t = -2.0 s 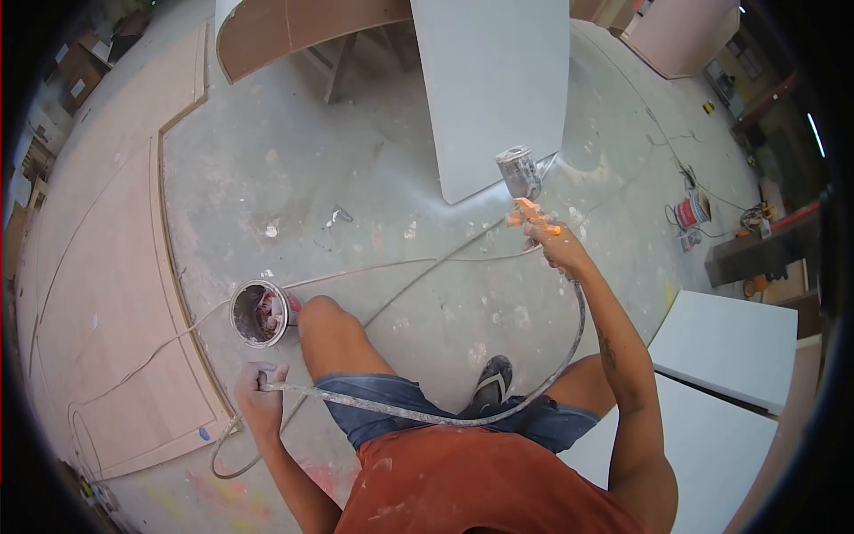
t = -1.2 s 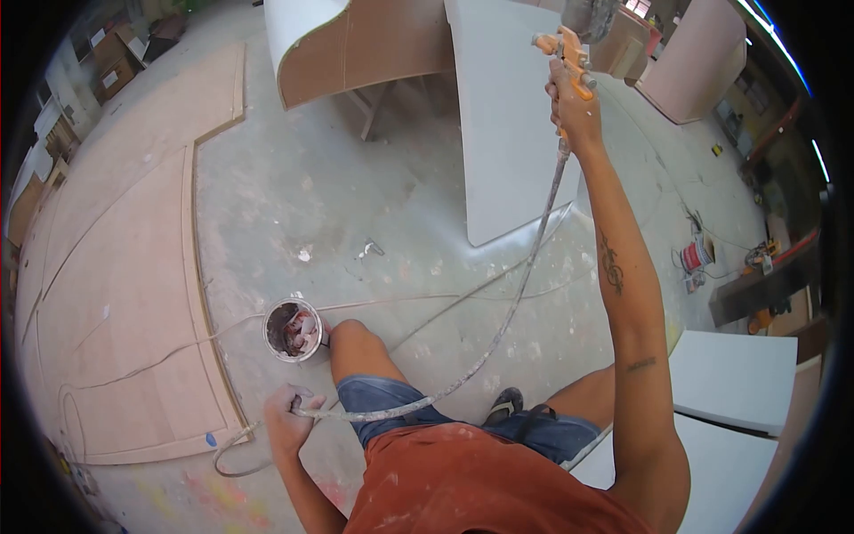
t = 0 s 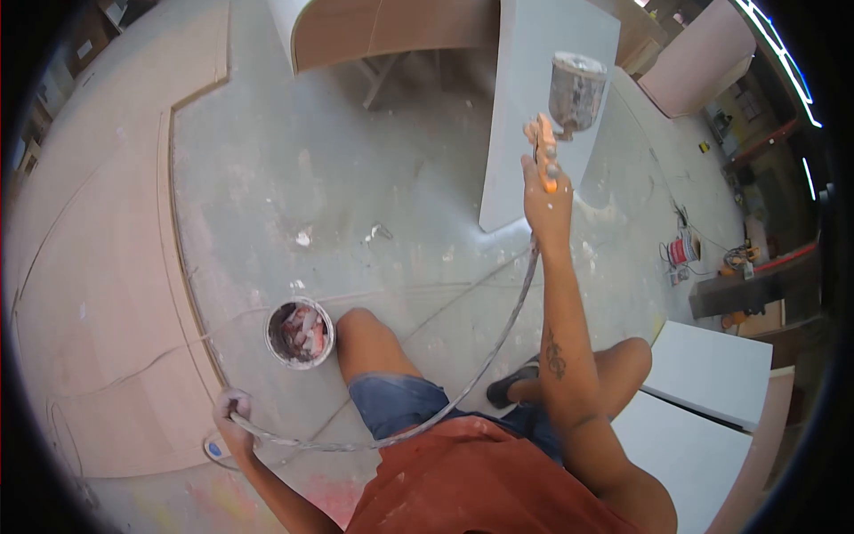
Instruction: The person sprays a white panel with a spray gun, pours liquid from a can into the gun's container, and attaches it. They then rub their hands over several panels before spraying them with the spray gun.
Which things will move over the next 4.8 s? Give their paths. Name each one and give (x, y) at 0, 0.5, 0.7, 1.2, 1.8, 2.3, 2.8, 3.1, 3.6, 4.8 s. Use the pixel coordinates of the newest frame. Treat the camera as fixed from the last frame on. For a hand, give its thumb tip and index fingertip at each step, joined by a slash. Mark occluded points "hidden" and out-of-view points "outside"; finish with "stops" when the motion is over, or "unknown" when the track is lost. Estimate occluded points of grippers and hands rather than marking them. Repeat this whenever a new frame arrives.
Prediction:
orange spray gun with metal cup: (550, 133) (502, 260) (497, 269) (494, 260) (517, 78) (515, 5) (507, 12) (504, 120) (490, 251) (512, 160)
paint-stained air hose: (440, 414) (393, 452) (387, 453) (387, 453) (376, 370) (376, 335) (378, 328) (381, 389) (371, 442) (379, 407)
left hand: (247, 397)/(246, 401) (207, 396)/(214, 400) (201, 400)/(211, 406) (202, 403)/(210, 407) (204, 395)/(209, 395) (210, 389)/(214, 390) (209, 381)/(210, 386) (212, 381)/(213, 387) (200, 379)/(202, 387) (208, 377)/(211, 387)
right hand: (526, 164)/(530, 175) (486, 280)/(489, 283) (480, 285)/(483, 288) (475, 276)/(479, 280) (493, 95)/(496, 105) (491, 26)/(496, 36) (485, 32)/(492, 46) (484, 143)/(490, 155) (474, 270)/(476, 278) (488, 180)/(493, 183)

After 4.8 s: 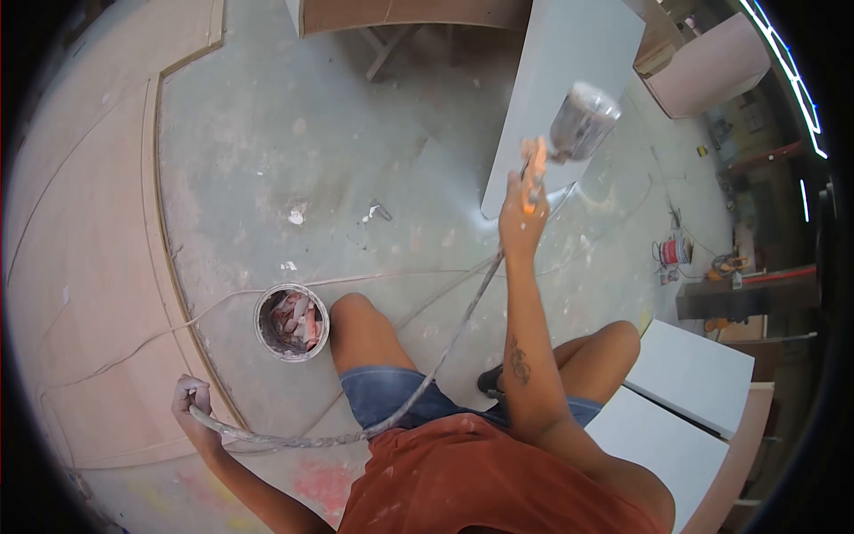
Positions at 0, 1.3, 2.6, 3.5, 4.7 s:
orange spray gun with metal cup: (542, 158) (588, 47) (549, 224) (622, 213) (711, 172)
paint-stained air hose: (394, 419) (426, 369) (418, 435) (507, 442) (582, 390)
left hand: (199, 382)/(203, 392) (213, 376)/(209, 384) (220, 367)/(218, 375) (279, 407)/(276, 401) (393, 470)/(384, 464)
right hand: (515, 176)/(518, 178) (559, 67)/(560, 79) (528, 246)/(533, 239) (607, 232)/(598, 236) (692, 175)/(683, 189)

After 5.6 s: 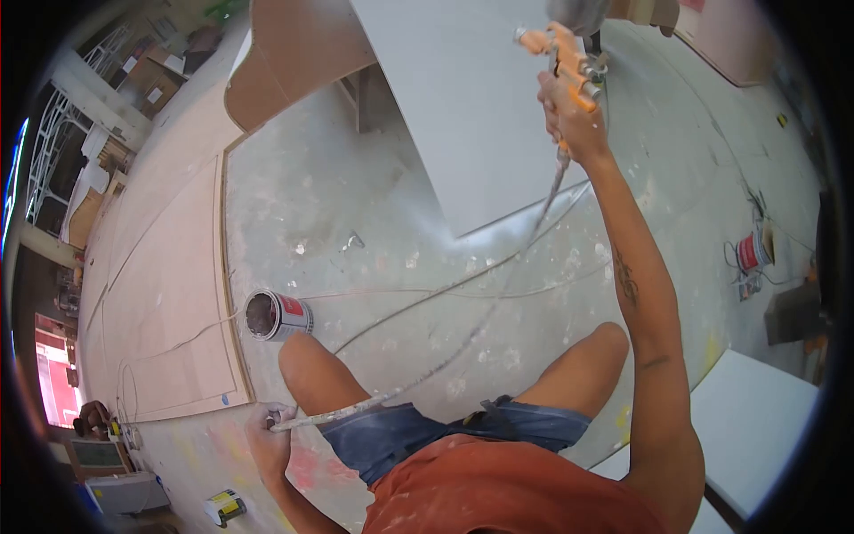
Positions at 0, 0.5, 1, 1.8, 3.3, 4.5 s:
orange spray gun with metal cup: (568, 53) (569, 195) (598, 45) (597, 53) (613, 162) (653, 42)
paint-stained air hose: (454, 356) (494, 447) (472, 305) (467, 356) (580, 379) (599, 251)
left hand: (291, 411)/(285, 413) (283, 407)/(275, 407) (281, 383)/(268, 382) (325, 371)/(313, 378) (378, 435)/(362, 424) (534, 461)/(547, 456)
right hand: (542, 77)/(549, 103) (577, 223)/(570, 220) (572, 69)/(575, 88) (577, 83)/(584, 101) (619, 187)/(607, 165) (635, 58)/(639, 75)

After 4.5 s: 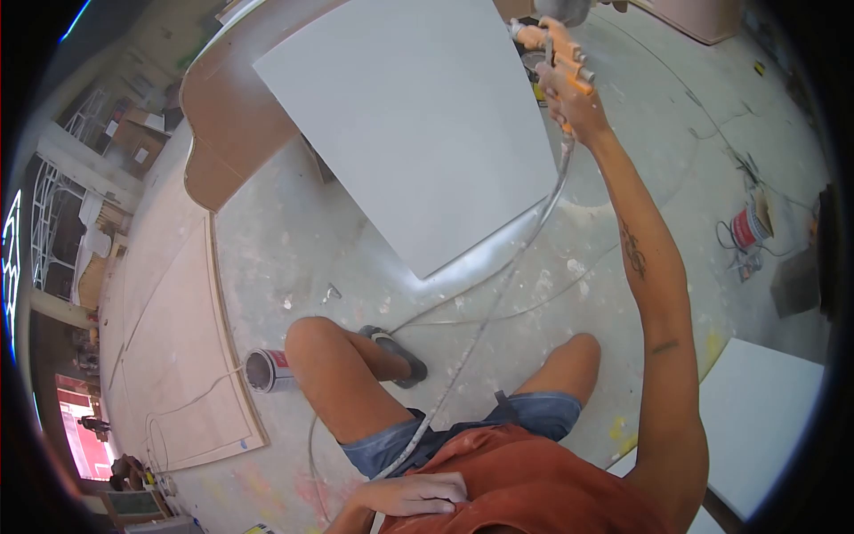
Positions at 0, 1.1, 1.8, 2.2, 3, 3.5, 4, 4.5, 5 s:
orange spray gun with metal cup: (562, 43) (581, 50) (576, 47) (595, 136) (602, 74) (601, 114) (607, 103) (599, 80) (622, 19)
paint-stained air hose: (478, 340) (522, 313) (564, 316) (584, 362) (584, 324) (610, 347) (605, 330) (607, 314) (592, 249)
left hand: (448, 510)/(467, 505) (468, 402)/(462, 388) (483, 414)/(478, 410) (486, 416)/(486, 404) (496, 404)/(498, 390) (510, 422)/(518, 404) (509, 420)/(516, 399) (519, 422)/(523, 398) (519, 404)/(524, 369)
right hand: (541, 71)/(551, 91) (568, 77)/(575, 96) (560, 78)/(568, 93) (597, 169)/(596, 172) (592, 101)/(596, 115) (600, 142)/(601, 150) (602, 130)/(606, 142) (592, 105)/(598, 118) (607, 17)/(599, 21)

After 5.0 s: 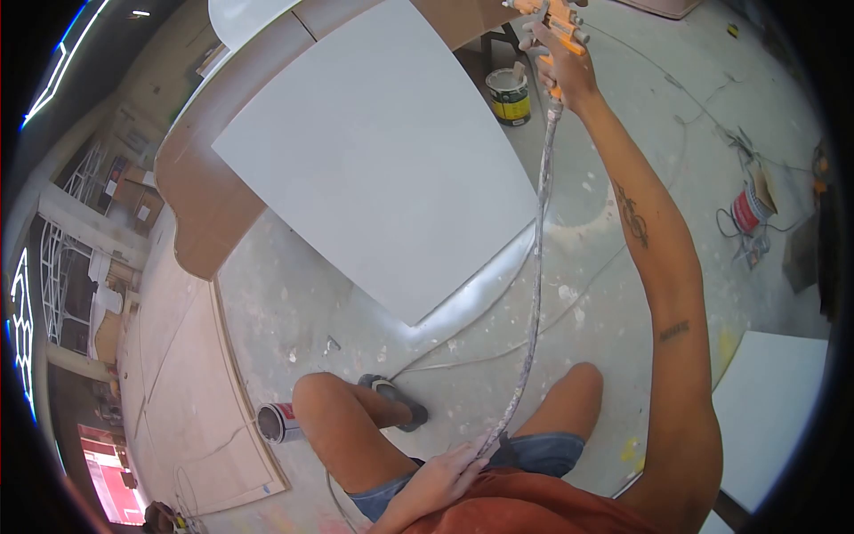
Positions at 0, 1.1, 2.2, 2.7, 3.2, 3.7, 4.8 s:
orange spray gun with metal cup: (556, 24) (605, 217) (673, 385) (660, 480) outside outside outside
paint-stained air hose: (535, 320) (565, 412) (443, 497) (510, 432) (535, 480) outside outside
left hand: (483, 463)/(488, 429) (446, 457)/(434, 453) (328, 480)/(312, 469) (421, 351)/(423, 339) (504, 361)/(504, 361) (626, 357)/(623, 360) outside
right hand: (537, 27)/(531, 35) (599, 244)/(606, 254) (636, 403)/(632, 394) (638, 480)/(648, 464) outside outside outside

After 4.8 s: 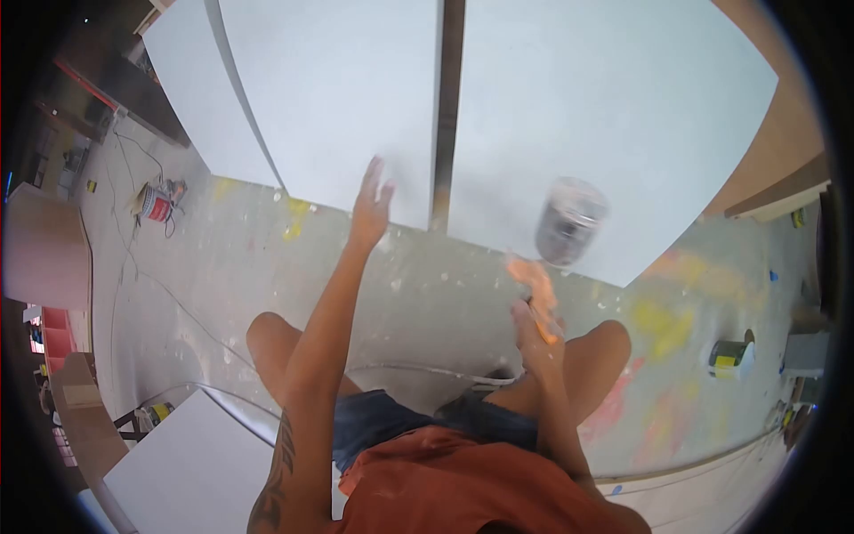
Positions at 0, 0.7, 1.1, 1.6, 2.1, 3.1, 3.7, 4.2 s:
orange spray gun with metal cup: (543, 276) (691, 284) (745, 287) (769, 291) (782, 327) (749, 376) (670, 370) (637, 407)
paint-stained air hose: (434, 371) (563, 358) (611, 334) (646, 294) (660, 320) (680, 350) (597, 338) (593, 366)
left hand: (390, 180)/(381, 159) (545, 129)/(573, 118) (651, 64)/(662, 50) outside (717, 36)/(727, 15) (773, 115)/(785, 99) (683, 187)/(703, 192) (623, 285)/(638, 286)
right hand: (519, 307)/(519, 312) (669, 318)/(667, 314) (727, 320)/(714, 316) (740, 317)/(739, 297) (762, 342)/(754, 333) (733, 377)/(728, 372) (654, 363)/(642, 368) (622, 399)/(616, 398)

